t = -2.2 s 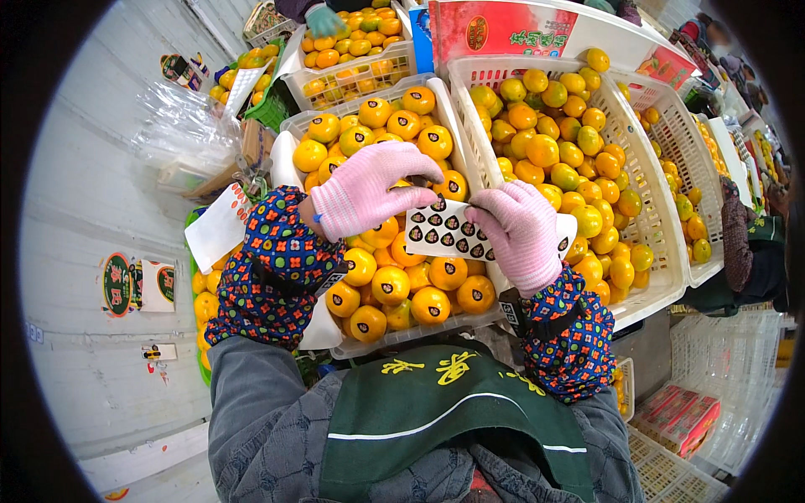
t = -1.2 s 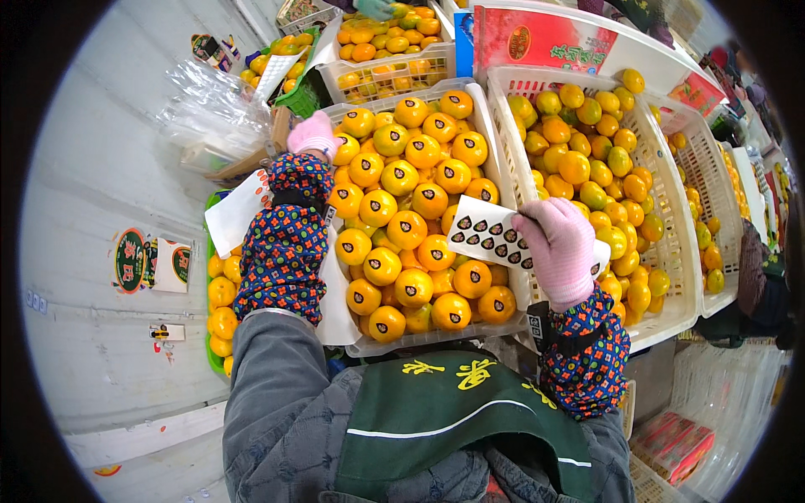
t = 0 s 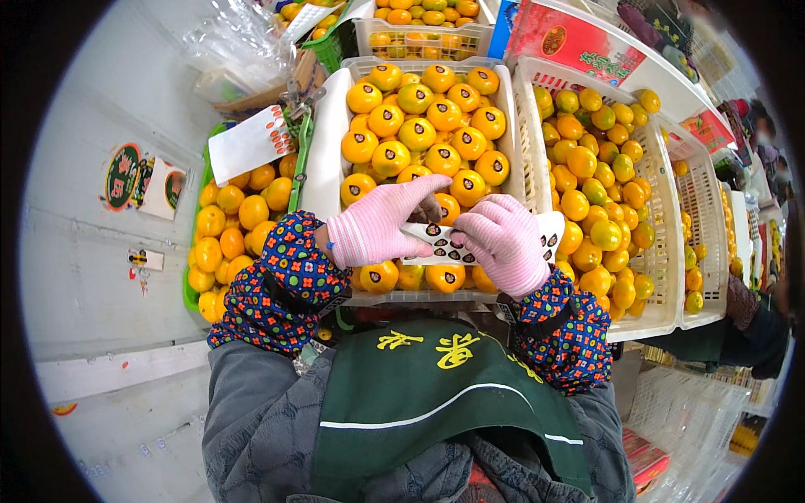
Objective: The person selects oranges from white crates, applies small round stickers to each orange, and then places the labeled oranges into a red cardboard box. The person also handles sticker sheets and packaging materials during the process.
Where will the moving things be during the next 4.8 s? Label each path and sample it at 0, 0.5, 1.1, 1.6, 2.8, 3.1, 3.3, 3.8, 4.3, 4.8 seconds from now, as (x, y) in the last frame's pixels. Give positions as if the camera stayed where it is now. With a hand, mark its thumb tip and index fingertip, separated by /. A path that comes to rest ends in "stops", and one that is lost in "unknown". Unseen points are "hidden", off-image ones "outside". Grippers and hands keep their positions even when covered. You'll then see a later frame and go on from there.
white sheet of small stickers: (468, 244) (223, 201) (213, 204) stops
red cardboard flap with green lettering: (517, 151) (517, 151) (519, 181) (521, 178) (484, 156) (473, 150) (467, 152) (467, 171) stops
red cardboard flap with yellow lettering: (326, 157) (326, 157) (326, 157) (326, 157) (326, 157) (326, 157) (326, 157) (326, 157) (326, 157) (332, 186)
left hand: (427, 247)/(450, 183) (185, 210)/(174, 186) (493, 87)/(501, 74) (504, 74)/(506, 62) (449, 179)/(484, 116) (451, 186)/(478, 120) (454, 188)/(480, 122) (415, 225)/(412, 185) (335, 252)/(331, 238) (356, 193)/(352, 157)
right hand: (454, 241)/(457, 223) (485, 345)/(478, 326) (488, 298)/(476, 291) (470, 306)/(456, 310) (442, 259)/(449, 237) (437, 265)/(444, 241) (456, 209)/(459, 203) (473, 118)/(471, 99) stops

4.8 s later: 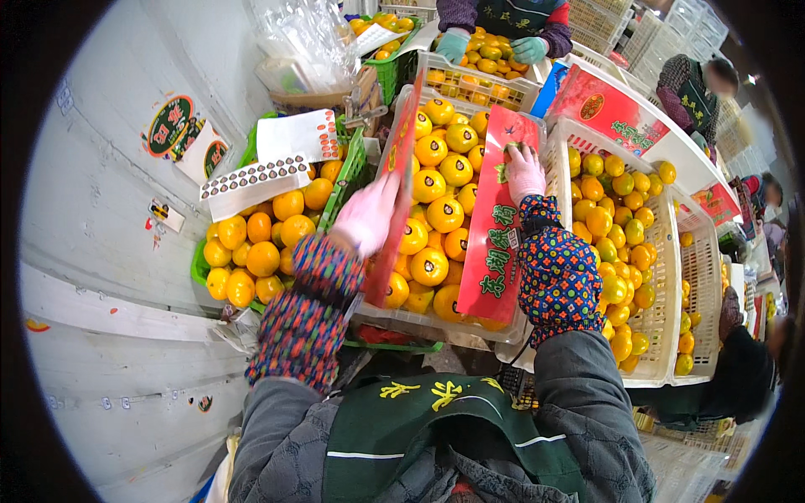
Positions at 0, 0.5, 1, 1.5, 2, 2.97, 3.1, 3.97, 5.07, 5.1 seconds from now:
red cardboard flap with green lettering: (501, 214) (502, 203) (491, 247) (504, 235) outside stops
red cardboard flap with yellow lettering: (398, 189) (413, 195) (403, 184) (412, 162) stops
backing sheet with two oval labels: hidden hidden hidden (268, 471) (268, 471) (269, 464) (268, 473) (259, 487) (286, 502) (288, 501)
left hand: (393, 210)/(397, 176) (434, 165)/(419, 136) (480, 203)/(438, 161) (475, 281)/(448, 238) (319, 483)/(306, 478) outside outside (273, 498)/(275, 485) outside outside
right hand: (509, 165)/(509, 146) (507, 171)/(509, 149) (450, 145)/(482, 118) (474, 121)/(470, 94) (408, 281)/(407, 252) (281, 442)/(279, 437) (272, 449)/(275, 445) (282, 484)/(281, 483) outside/(316, 502) outside

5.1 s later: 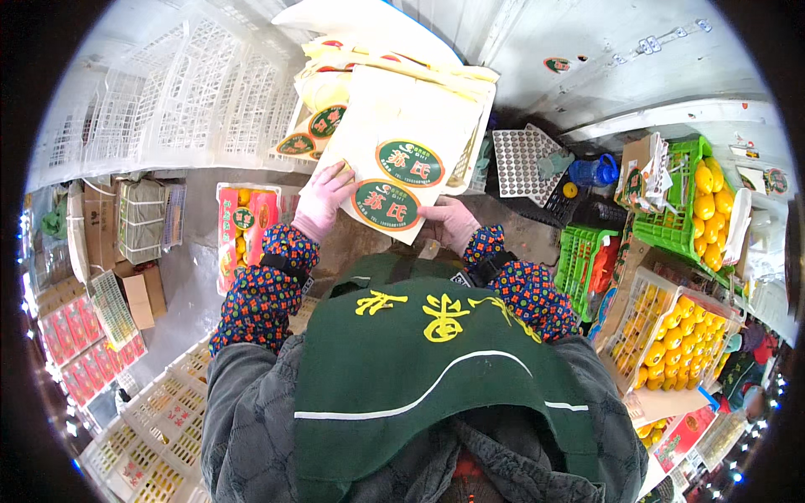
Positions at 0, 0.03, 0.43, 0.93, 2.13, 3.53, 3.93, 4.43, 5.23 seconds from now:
backing sheet with two oval labels: (402, 148) (404, 151) (398, 173) (398, 158) (392, 155) (403, 135) (416, 210) (409, 109) (399, 170)
green oval brand label: (385, 205) (385, 206) (402, 234) (386, 199) (394, 195) hidden (712, 182) (692, 248) (692, 248)
green oval brand label: (410, 163) (410, 165) (421, 189) (418, 167) (416, 169) (430, 153) hidden hidden (423, 180)
left hand: (342, 196)/(358, 179) (341, 198)/(357, 182) (344, 234)/(364, 215) (400, 243)/(408, 205) (398, 210)/(399, 192) (347, 125)/(350, 119) (696, 197)/(702, 191) (635, 256)/(673, 216) (404, 245)/(422, 209)
right hand: (423, 202)/(414, 197) (417, 210)/(409, 207) (432, 239)/(423, 234) (415, 214)/(409, 208) (402, 205)/(395, 199) (444, 225)/(443, 215) (450, 218)/(451, 204) (477, 209)/(469, 198) (438, 209)/(434, 202)

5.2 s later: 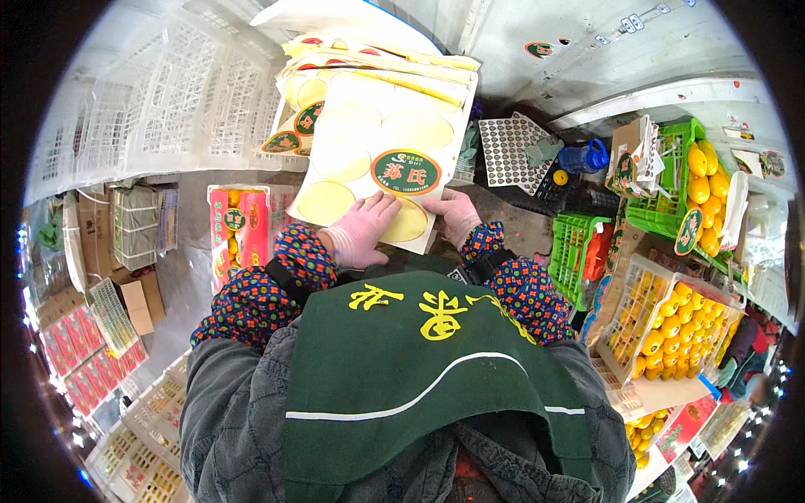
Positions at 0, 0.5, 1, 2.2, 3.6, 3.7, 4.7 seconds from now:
backing sheet with two oval labels: (381, 163) (385, 158) (389, 157) (371, 22) (350, 92) (350, 92) hidden
green oval brand label: (405, 172) (411, 181) (417, 176) (255, 205) (388, 128) (464, 149) (658, 370)
left hand: (388, 238)/(404, 201) (418, 201)/(415, 190) (425, 194)/(421, 183) (226, 217)/(231, 210) (332, 114)/(366, 103) (410, 116)/(440, 112) (664, 360)/(702, 336)
right hand: (421, 201)/(418, 194) (411, 216)/(403, 199) (421, 216)/(418, 205) (412, 42)/(338, 35) (414, 200)/(455, 156) (464, 202)/(514, 176) (646, 382)/(651, 383)

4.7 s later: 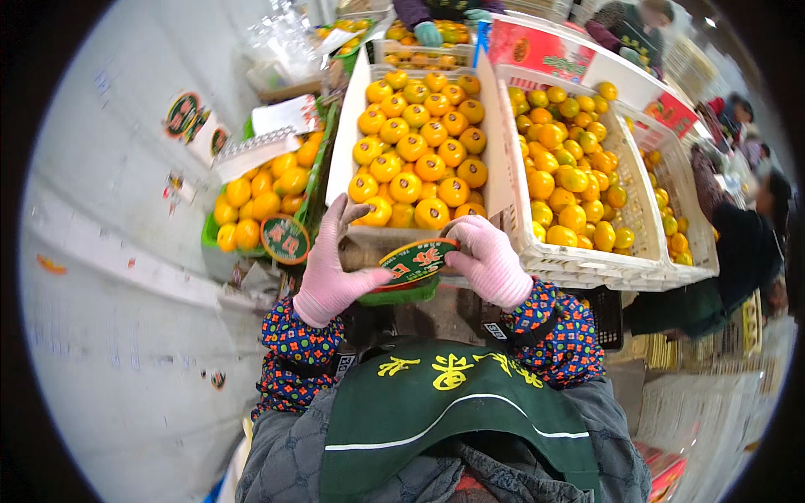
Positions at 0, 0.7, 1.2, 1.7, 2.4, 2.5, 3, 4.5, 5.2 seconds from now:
red cardboard flap with green lettering: (496, 145) (496, 145) (496, 145) (496, 145) (445, 147) (445, 147) (443, 148) (457, 167) (490, 176)
red cardboard flap with yellow lettering: (345, 132) (345, 132) (345, 132) (332, 144) (368, 138) (367, 138) (369, 145) (371, 147) (386, 138)
green oval brand label: (415, 263) (421, 135) (490, 141) (522, 46) (433, 111) (439, 109) (440, 82) (408, 102) hidden
left hand: (390, 276)/(350, 198) (393, 113)/(399, 90) (424, 144)/(413, 99) (326, 120)/(326, 113) (429, 143)/(385, 111) (432, 145)/(384, 110) (425, 147)/(384, 111) (431, 137)/(389, 99) (436, 125)/(394, 98)
right hand: (444, 262)/(446, 248) (439, 184)/(491, 152) (525, 162)/(537, 146) (526, 66)/(524, 63) (451, 121)/(456, 119) (459, 115)/(465, 111) (454, 95)/(465, 87) (432, 103)/(437, 87) (422, 105)/(417, 98)

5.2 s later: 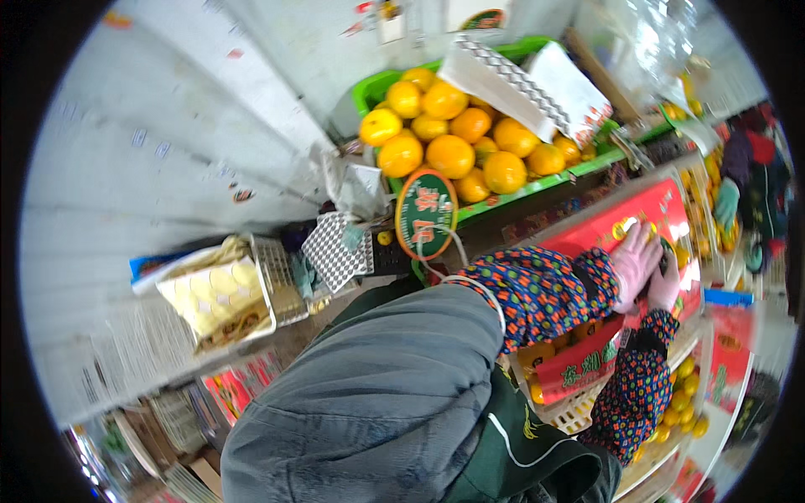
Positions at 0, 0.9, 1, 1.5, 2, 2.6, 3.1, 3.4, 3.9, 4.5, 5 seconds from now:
red cardboard flap with green lettering: (604, 355) (623, 339) (623, 339) (623, 339) (623, 339) (630, 339) (628, 338) (629, 340) (628, 346) stops
red cardboard flap with yellow lettering: (610, 233) (595, 248) (595, 248) (595, 248) (595, 248) (599, 247) (596, 244) (599, 243) (607, 232) stops
green oval brand label: (426, 214) (429, 212) (429, 210) (461, 210) (597, 353) (598, 323) (581, 319) (582, 317) (581, 330) stops
left hand: (642, 306)/(659, 243) (430, 174)/(436, 133) (428, 175)/(438, 125) (450, 190)/(476, 118) (584, 307)/(596, 267) (547, 311)/(578, 259) (535, 336)/(582, 288) (528, 335)/(573, 289) (584, 316)/(619, 296) (585, 347)/(623, 316) unknown
right hand: (656, 259)/(661, 246) (658, 330)/(662, 316) (605, 395)/(619, 378) (523, 421)/(546, 406) (608, 388)/(604, 368) (602, 340)/(603, 337) (587, 319)/(589, 320) (581, 320)/(594, 328) (566, 338)/(584, 344) (518, 370)/(541, 355) (528, 389)/(544, 378)

